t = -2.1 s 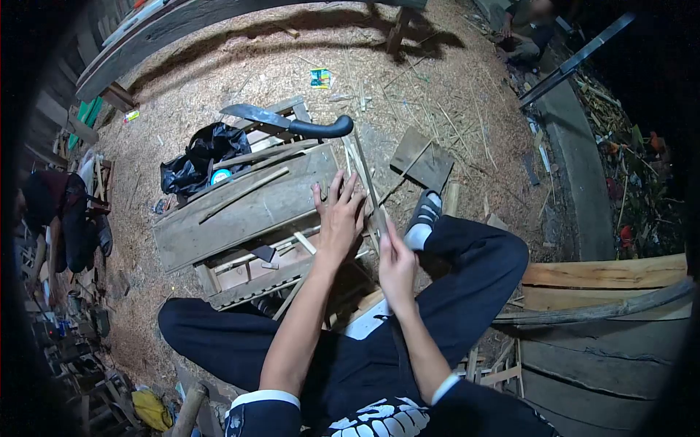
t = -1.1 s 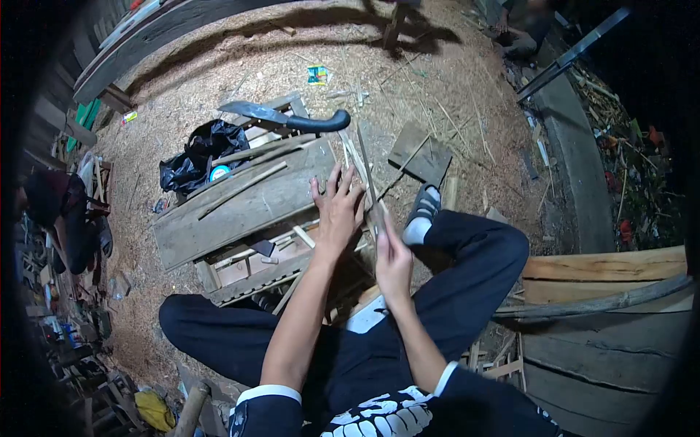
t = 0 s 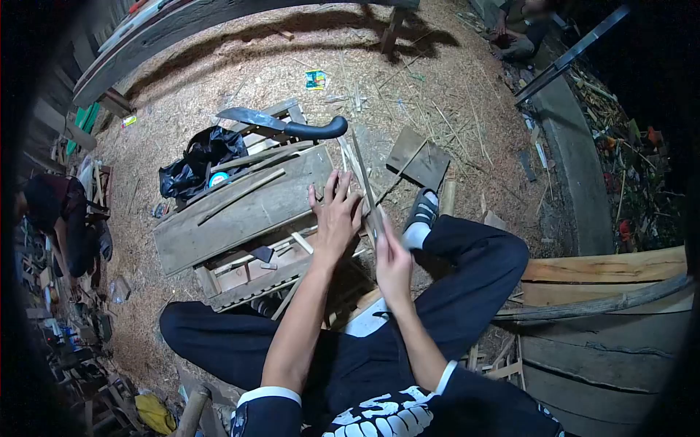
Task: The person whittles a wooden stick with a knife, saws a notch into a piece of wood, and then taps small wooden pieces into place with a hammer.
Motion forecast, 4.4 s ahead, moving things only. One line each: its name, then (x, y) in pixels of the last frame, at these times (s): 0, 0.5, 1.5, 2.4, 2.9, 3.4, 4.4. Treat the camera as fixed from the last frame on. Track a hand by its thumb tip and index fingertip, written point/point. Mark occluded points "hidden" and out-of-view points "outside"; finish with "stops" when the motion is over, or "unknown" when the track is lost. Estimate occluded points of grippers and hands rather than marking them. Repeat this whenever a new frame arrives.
small hand saw with wooden handle: (371, 197) (367, 191) (375, 217) (373, 205) (372, 209) (380, 219) (368, 193)
long thin bamboo stick: (297, 284) (297, 285) (298, 283) (299, 282) (299, 283) (300, 283) (289, 316)
left hand: (361, 202)/(359, 194) (360, 203)/(360, 194) (361, 202)/(360, 195) (360, 203)/(360, 193) (361, 200)/(359, 194) (361, 206)/(359, 199) (345, 224)/(346, 195)
right hand: (382, 239)/(384, 223) (378, 225)/(379, 211) (389, 254)/(391, 236) (385, 243)/(387, 227) (384, 247)/(387, 228) (388, 248)/(392, 237) (382, 240)/(385, 220)

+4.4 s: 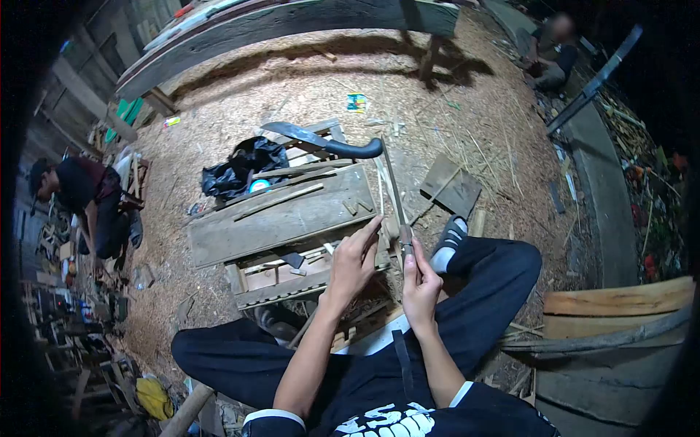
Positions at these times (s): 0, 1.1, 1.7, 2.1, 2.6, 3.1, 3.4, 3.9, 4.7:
small hand saw with wooden handle: (399, 210) (362, 168) (357, 174) (360, 182) (368, 182) (367, 179) (363, 179) (362, 182) (369, 180)
long thin bamboo stick: (312, 317) (278, 301) (304, 293) hidden hidden hidden hidden hidden (289, 369)
left hand: (376, 237)/(379, 210) (335, 213)/(332, 208) (344, 211)/(341, 204) (345, 209)/(342, 206) (343, 210)/(340, 207) (344, 211)/(339, 205) (344, 211)/(339, 205) (344, 213)/(338, 209) (341, 217)/(336, 210)
right hand: (408, 255)/(414, 237) (370, 208)/(378, 182) (364, 213)/(373, 189) (365, 218)/(374, 195) (372, 220)/(381, 197) (371, 218)/(382, 195) (370, 220)/(379, 194) (370, 224)/(378, 199) (374, 222)/(385, 195)

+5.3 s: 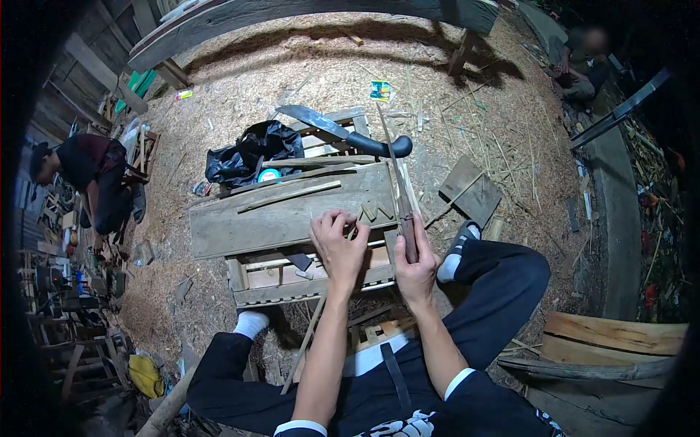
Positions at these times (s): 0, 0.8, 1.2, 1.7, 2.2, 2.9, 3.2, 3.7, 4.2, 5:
small hand saw with wooden handle: (399, 188) (390, 191) (391, 192) (394, 190) (429, 196) (436, 235) (422, 236) (419, 242) (418, 246) (418, 251)
long thin bamboo stick: (318, 309) (319, 309) (320, 308) (320, 308) (309, 271) (333, 260) (328, 261) (328, 262) (322, 261) (320, 260)
left hand: (358, 222)/(352, 219) (356, 223)/(350, 225) (356, 223)/(350, 224) (356, 224)/(350, 223) (386, 208)/(383, 198) (412, 243)/(408, 232) stops
right hand: (400, 239)/(413, 214) (392, 239)/(408, 211) (393, 239)/(408, 212) (395, 239)/(411, 211) (421, 239)/(441, 212) (432, 278)/(446, 256) (422, 283)/(435, 261) (420, 287)/(431, 267) (423, 292)/(433, 271) (425, 295)/(435, 275)

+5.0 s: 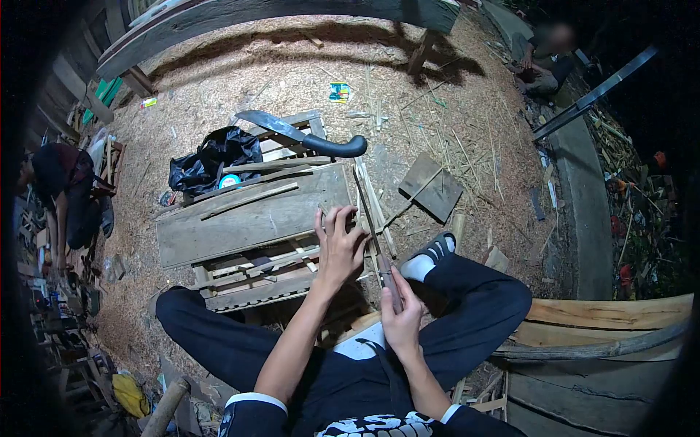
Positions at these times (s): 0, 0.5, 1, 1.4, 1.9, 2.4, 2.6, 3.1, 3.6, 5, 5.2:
right hand: (386, 289)/(395, 268) (386, 287)/(394, 269) (386, 293)/(395, 275) (386, 285)/(393, 269) (387, 281)/(392, 264) (392, 289)/(397, 271) (384, 274)/(389, 260) (389, 278)/(392, 263) (390, 284)/(394, 268) (390, 288)/(394, 271) (386, 276)/(391, 261)

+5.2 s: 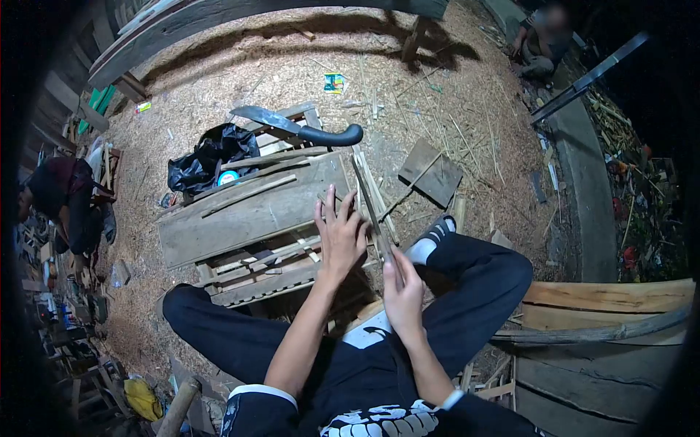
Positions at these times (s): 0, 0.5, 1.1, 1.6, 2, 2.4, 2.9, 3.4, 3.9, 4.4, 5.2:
small hand saw with wooden handle: (376, 227) (381, 241) (382, 243) (384, 244) (377, 227) (375, 228) (374, 220) (382, 242) (385, 247) (379, 233) (382, 244)
right hand: (388, 263)/(393, 248) (395, 273)/(400, 257) (394, 272)/(396, 258) (399, 284)/(402, 266) (391, 263)/(396, 247) (390, 269)/(396, 253) (386, 253)/(388, 239) (398, 280)/(400, 266) (397, 280)/(400, 264) (388, 262)/(393, 247) (394, 280)/(397, 263)

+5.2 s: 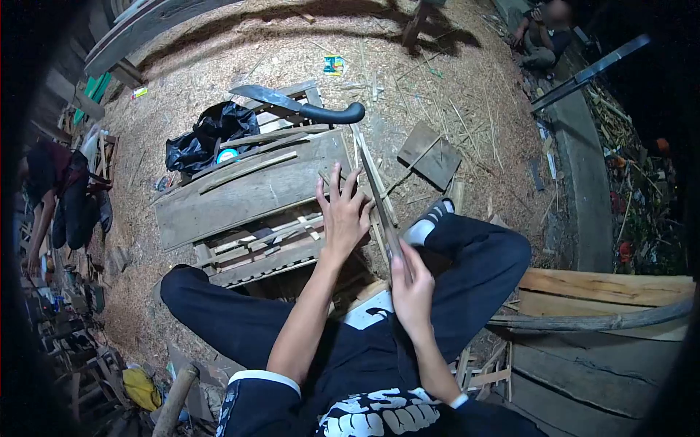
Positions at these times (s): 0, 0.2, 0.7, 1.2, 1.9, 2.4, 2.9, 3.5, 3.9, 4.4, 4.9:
small hand saw with wooden handle: (384, 221) (384, 220) (382, 212) (382, 213) (383, 216) (379, 203) (384, 211) (382, 210) (382, 205) (377, 191) (389, 224)
right hand: (396, 256)/(399, 240) (397, 258)/(401, 242) (396, 243)/(399, 227) (395, 248)/(401, 231) (400, 254)/(404, 236) (392, 235)/(397, 221) (396, 243)/(401, 223) (397, 245)/(401, 228) (400, 244)/(404, 225) (390, 233)/(392, 218) (404, 260)/(407, 246)

